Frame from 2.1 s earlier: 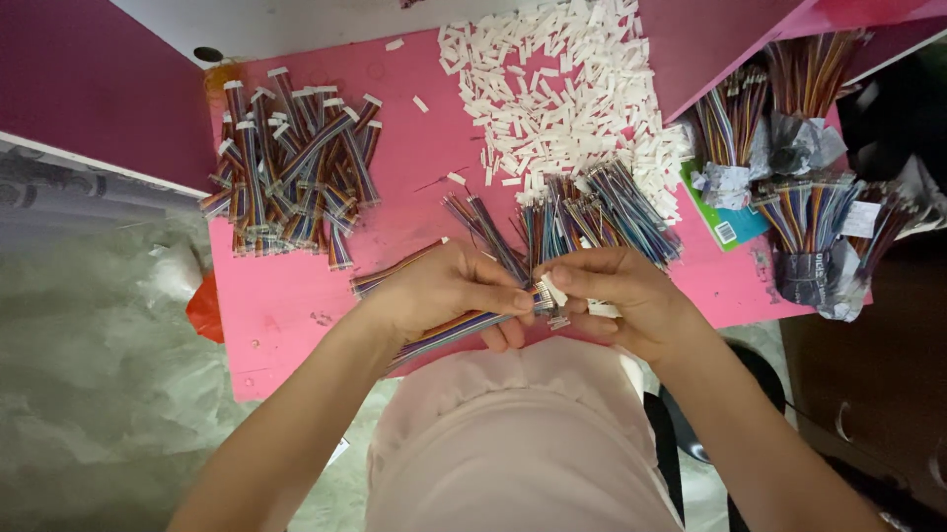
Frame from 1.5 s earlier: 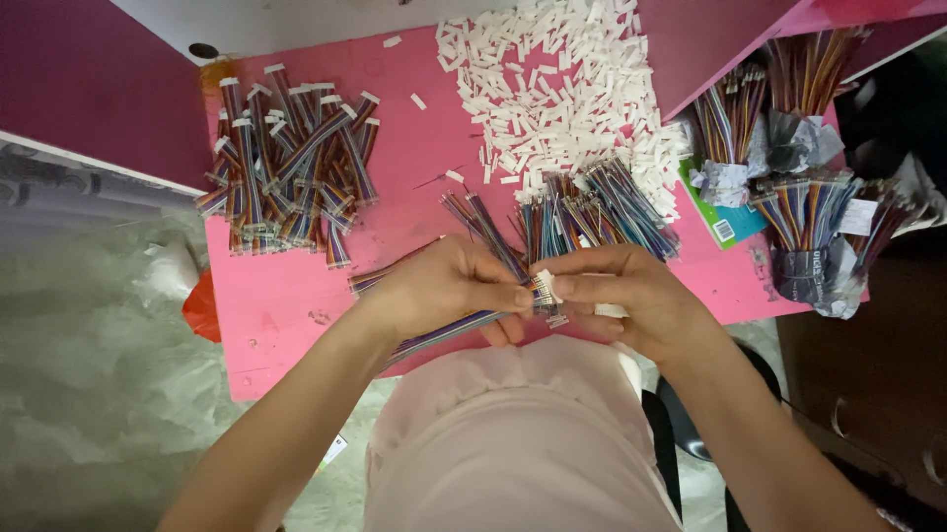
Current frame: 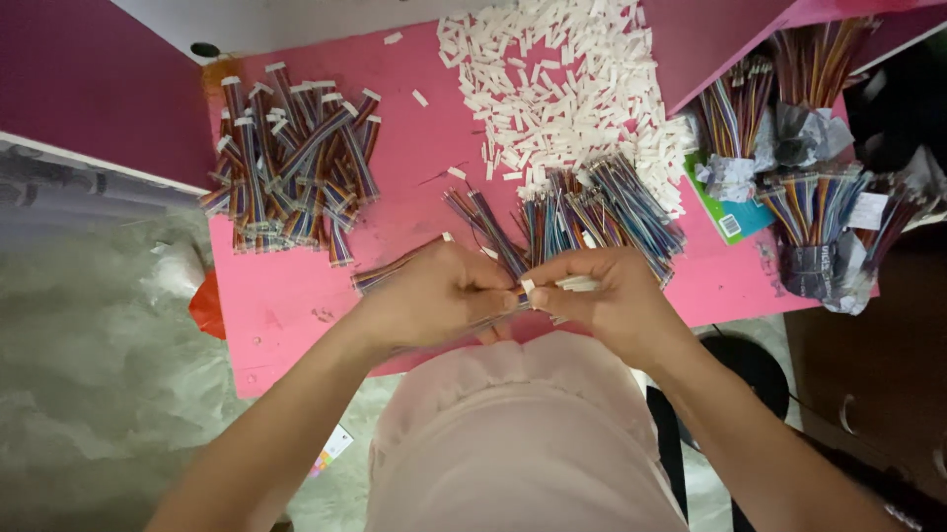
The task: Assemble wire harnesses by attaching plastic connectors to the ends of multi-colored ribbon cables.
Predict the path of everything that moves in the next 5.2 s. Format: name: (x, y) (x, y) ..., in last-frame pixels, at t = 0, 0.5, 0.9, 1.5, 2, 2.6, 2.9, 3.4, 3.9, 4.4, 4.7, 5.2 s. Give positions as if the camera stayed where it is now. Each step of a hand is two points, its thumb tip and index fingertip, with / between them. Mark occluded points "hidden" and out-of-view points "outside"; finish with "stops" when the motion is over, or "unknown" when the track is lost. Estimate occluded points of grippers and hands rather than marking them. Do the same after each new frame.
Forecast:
multi-colored ribbon cable: (462, 328) (497, 277) (500, 269) (398, 271) stops
multi-colored ribbon cable: hidden hidden hidden (540, 244) (563, 212) (509, 261) (505, 302) (489, 300) (485, 305) (485, 312) (464, 311) (459, 313)
white plastic connector: (528, 288) (535, 263) (524, 261) (480, 237) stops
white plastic connector: hidden hidden hidden hidden hidden hidden hidden hidden (556, 236) (553, 262) (553, 272) (555, 283)
handful of white plastic connectors: (579, 284) (587, 298) (580, 298) (636, 266) (609, 307) (611, 290) (611, 279) (585, 264) (593, 282) (593, 293) (601, 299) (601, 305)
left hand: (513, 302)/(512, 317) (522, 286)/(509, 310) (507, 284)/(501, 289) (550, 291)/(528, 273) (560, 272)/(570, 268) (518, 188)/(532, 191) (556, 250)/(565, 255) (526, 246)/(541, 245) (530, 263)/(543, 267) (542, 284)/(553, 290) (528, 287)/(535, 298) (530, 296)/(533, 307)
right hand: (538, 294)/(530, 280) (546, 270)/(537, 263) (538, 261)/(530, 256) (618, 209)/(596, 222) (573, 274)/(572, 288) (556, 313)/(553, 327) (570, 222)/(559, 238) (599, 213)/(560, 217) (571, 245)/(545, 244) (567, 270)/(539, 253) (566, 275)/(549, 264) (571, 282)/(546, 273)

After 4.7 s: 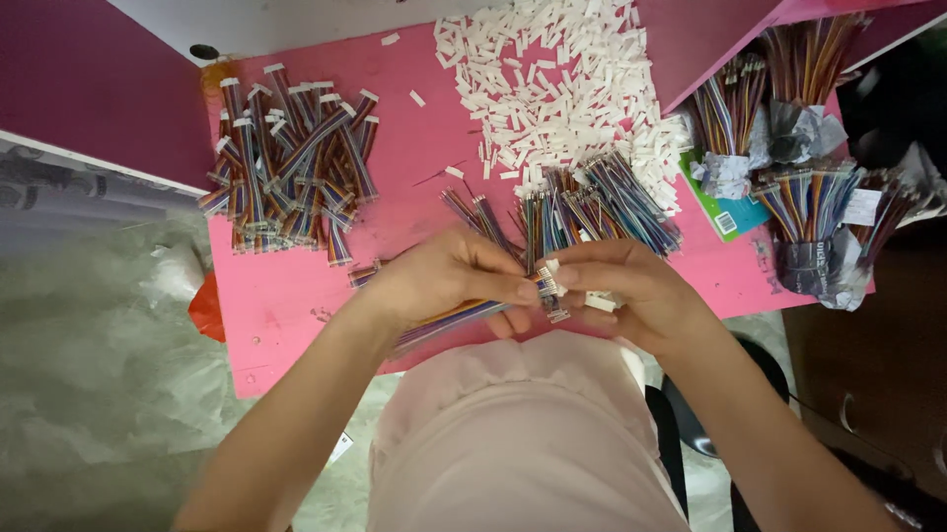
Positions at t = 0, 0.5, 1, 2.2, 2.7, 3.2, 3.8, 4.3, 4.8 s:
multi-colored ribbon cable: (465, 313) (461, 316) (459, 313) (462, 318) (461, 323) (464, 317) (503, 271) (403, 233) (403, 233)
white plastic connector: (553, 275) (556, 286) (550, 289) (547, 285) (533, 285) (532, 281) (532, 263) (452, 210) (452, 210)
handful of white plastic connectors: (601, 301) (601, 307) (610, 313) (609, 312) (578, 288) (579, 279) (581, 308) (645, 259) (604, 315)
left hand: (528, 290)/(535, 300) (531, 299)/(533, 309) (528, 300)/(524, 310) (532, 306)/(530, 315) (526, 304)/(524, 315) (517, 298)/(506, 322) (518, 281)/(512, 284) (528, 263)/(519, 258) (547, 246)/(539, 260)
right hand: (566, 278)/(549, 267) (571, 285)/(547, 275) (566, 284)/(545, 274) (561, 285)/(546, 278) (542, 289)/(536, 282) (539, 289)/(532, 278) (540, 267)/(530, 263) (637, 205)/(613, 217) (570, 279)/(572, 298)

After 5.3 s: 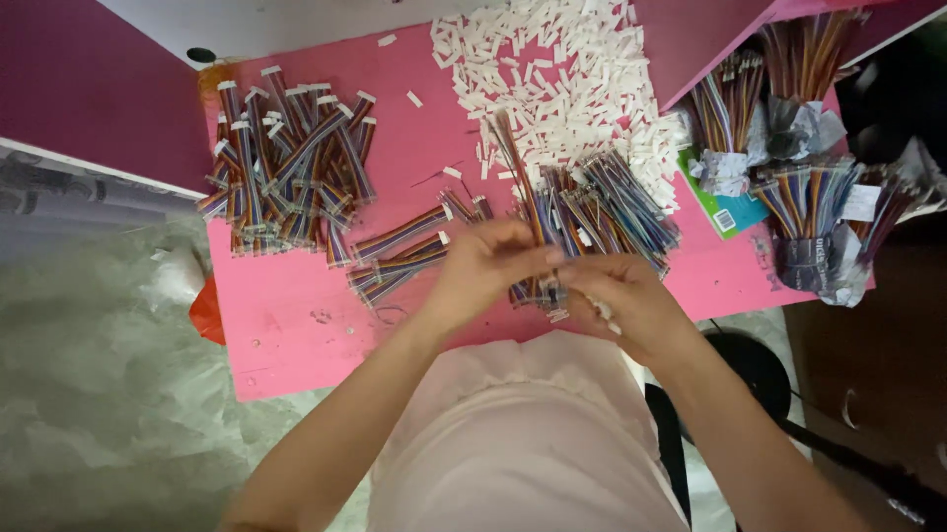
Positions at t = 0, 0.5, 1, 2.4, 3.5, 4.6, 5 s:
multi-colored ribbon cable: (525, 192) (519, 223) (512, 250) (518, 267) (483, 330) (459, 328) (456, 324)
white plastic connector: hidden hidden hidden hidden (559, 264) (551, 295) (551, 296)
handful of white plastic connectors: (604, 313) hidden hidden (608, 306) (587, 283) (600, 317) (613, 321)
left hand: (554, 253)/(541, 265) (515, 194)/(538, 201) (482, 158)/(511, 159) (546, 262)/(547, 250) (530, 280)/(543, 288) (530, 309)/(532, 322) (528, 304)/(531, 316)
right hand: (564, 274)/(567, 295) (547, 301)/(564, 324) (540, 332)/(550, 354) (584, 239)/(581, 258) (575, 254)/(558, 249) (567, 292)/(550, 285) (568, 294)/(552, 289)

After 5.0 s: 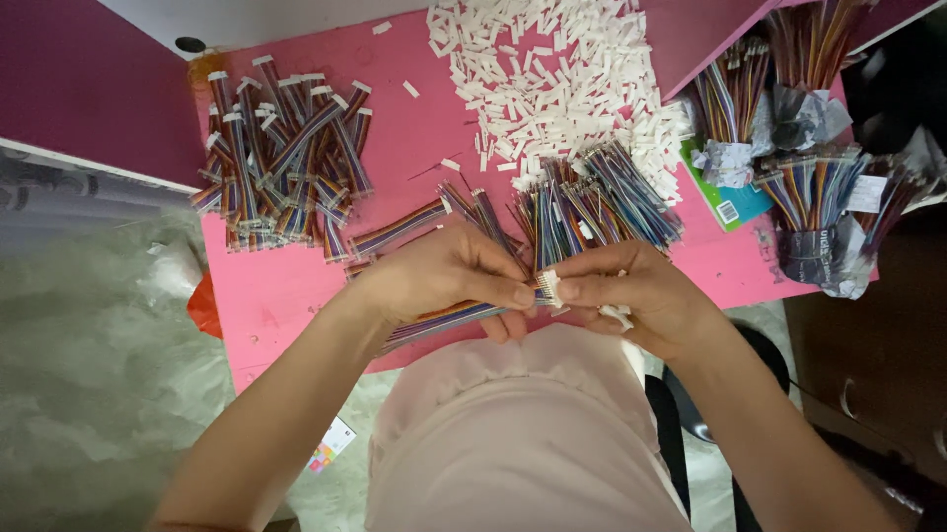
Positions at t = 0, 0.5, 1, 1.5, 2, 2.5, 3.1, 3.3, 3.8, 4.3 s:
multi-colored ribbon cable: (456, 316) (457, 319) (464, 327) (453, 330) (465, 313) (501, 277) (384, 234) stops
multi-colored ribbon cable: hidden hidden hidden hidden hidden hidden hidden (549, 238) (560, 203) (526, 249)
white plastic connector: (552, 287) (544, 280) (546, 286) (533, 274) (529, 278) (530, 267) (426, 202) stops
handful of white plastic connectors: (616, 313) (607, 275) (605, 276) (585, 277) (584, 277) (583, 309) (645, 264) (633, 278) hidden hidden
left hand: (528, 296)/(531, 308) (527, 299)/(528, 313) (532, 307)/(528, 318) (530, 295)/(526, 310) (519, 300)/(509, 316) (515, 286)/(497, 302) (538, 266)/(528, 263) (545, 258)/(537, 258) (552, 268)/(569, 257) (527, 194)/(538, 201)
right hand: (569, 286)/(553, 280) (557, 283)/(545, 277) (558, 288)/(551, 288) (543, 283)/(540, 278) (536, 287)/(531, 280) (541, 274)/(533, 267) (635, 205)/(611, 218) (608, 239)/(594, 252) (562, 267)/(563, 279) (540, 326)/(550, 336)

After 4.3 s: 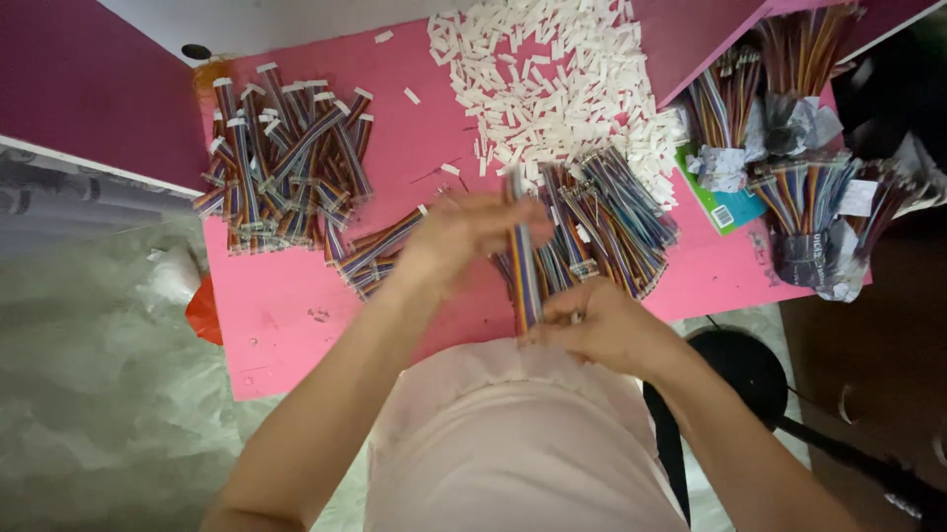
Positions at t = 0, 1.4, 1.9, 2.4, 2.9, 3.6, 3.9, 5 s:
multi-colored ribbon cable: (522, 259) (502, 315) (500, 313) (494, 309) (494, 331) (488, 323) (468, 326) (463, 317)
handful of white plastic connectors: hidden (605, 285) (604, 295) (596, 293) (602, 287) (612, 317) (631, 318) (636, 325)
left hand: (523, 205)/(535, 211) (550, 261)/(564, 266) (543, 256)/(557, 254) (534, 257)/(545, 263) (540, 296)/(553, 301) (535, 292)/(546, 299) (533, 306)/(537, 319) (532, 302)/(532, 314)
right hand: (536, 335)/(546, 344) (575, 220)/(583, 272) (582, 220)/(550, 252) (576, 227)/(542, 236) (570, 246)/(546, 233) (562, 281)/(542, 272) (577, 289)/(559, 279) (572, 290)/(552, 280)

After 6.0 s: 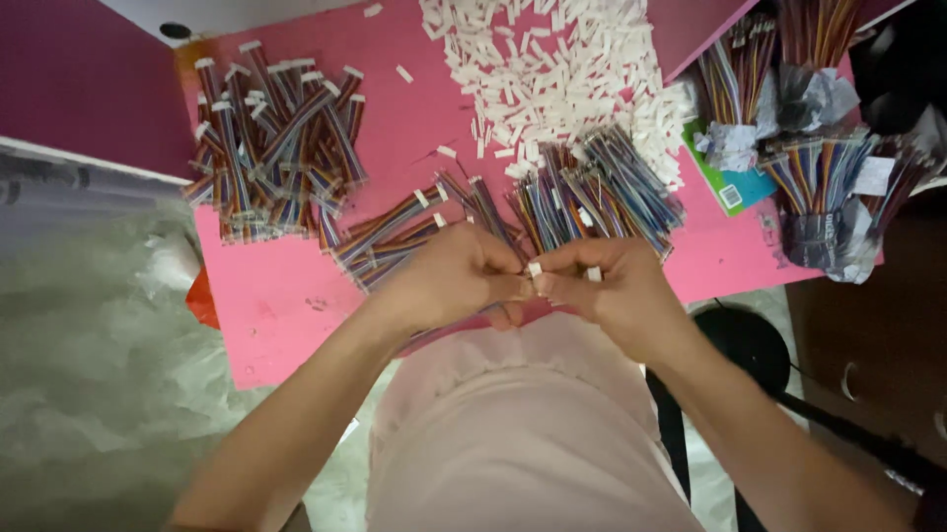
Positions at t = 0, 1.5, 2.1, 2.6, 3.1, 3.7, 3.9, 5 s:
multi-colored ribbon cable: (466, 313) (505, 268) (437, 235) (391, 229) stops
multi-colored ribbon cable: hidden hidden hidden (545, 234) (531, 225) (534, 216) (548, 205) (519, 293)
white plastic connector: (534, 270) (535, 259) (480, 216) (438, 203) stops
handful of white plastic connectors: (593, 275) (602, 289) (615, 278) (645, 279) (632, 293) (617, 308) (608, 301) (634, 292)
left hand: (529, 289)/(526, 303) (519, 289)/(503, 302) (471, 228)/(467, 228) (553, 258)/(532, 266) (540, 237)/(530, 251) (542, 220)/(536, 237) (549, 224)/(544, 231) (570, 242)/(576, 252)
right hand: (547, 278)/(540, 269) (545, 266)/(536, 256) (580, 225)/(572, 228) (616, 218)/(603, 253) (562, 276)/(563, 298) (577, 257)/(576, 270) (572, 261)/(566, 262) (592, 192)/(578, 235)

